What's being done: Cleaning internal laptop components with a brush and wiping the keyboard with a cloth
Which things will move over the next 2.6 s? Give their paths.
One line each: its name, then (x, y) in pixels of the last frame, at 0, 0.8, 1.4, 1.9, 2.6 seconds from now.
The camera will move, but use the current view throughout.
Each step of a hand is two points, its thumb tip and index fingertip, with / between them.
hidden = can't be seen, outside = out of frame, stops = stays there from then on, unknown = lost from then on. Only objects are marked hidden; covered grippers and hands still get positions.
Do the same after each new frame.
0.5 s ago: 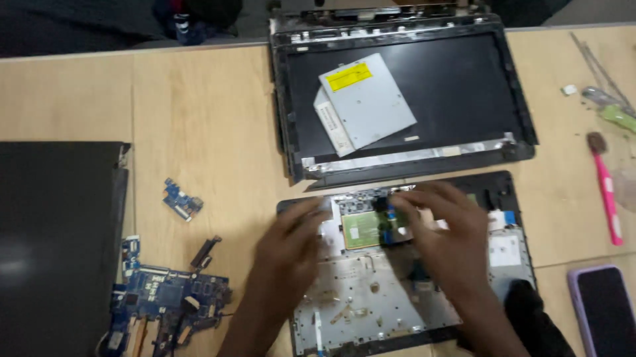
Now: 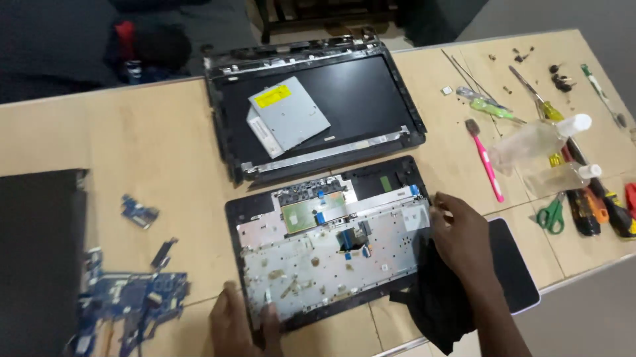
laptop palmrest keyboard assembly: (333, 246) (349, 244) (333, 263) (315, 245) (220, 269)
black cloth: (437, 302) (437, 302) (417, 320) (398, 281) outside
left hand: (272, 311)/(229, 285) (236, 286)/(238, 273) (249, 316)/(235, 270) (206, 347)/(195, 297) (82, 333)/(81, 300)
right hand: (434, 211)/(433, 198) (431, 191)/(431, 207) unknown

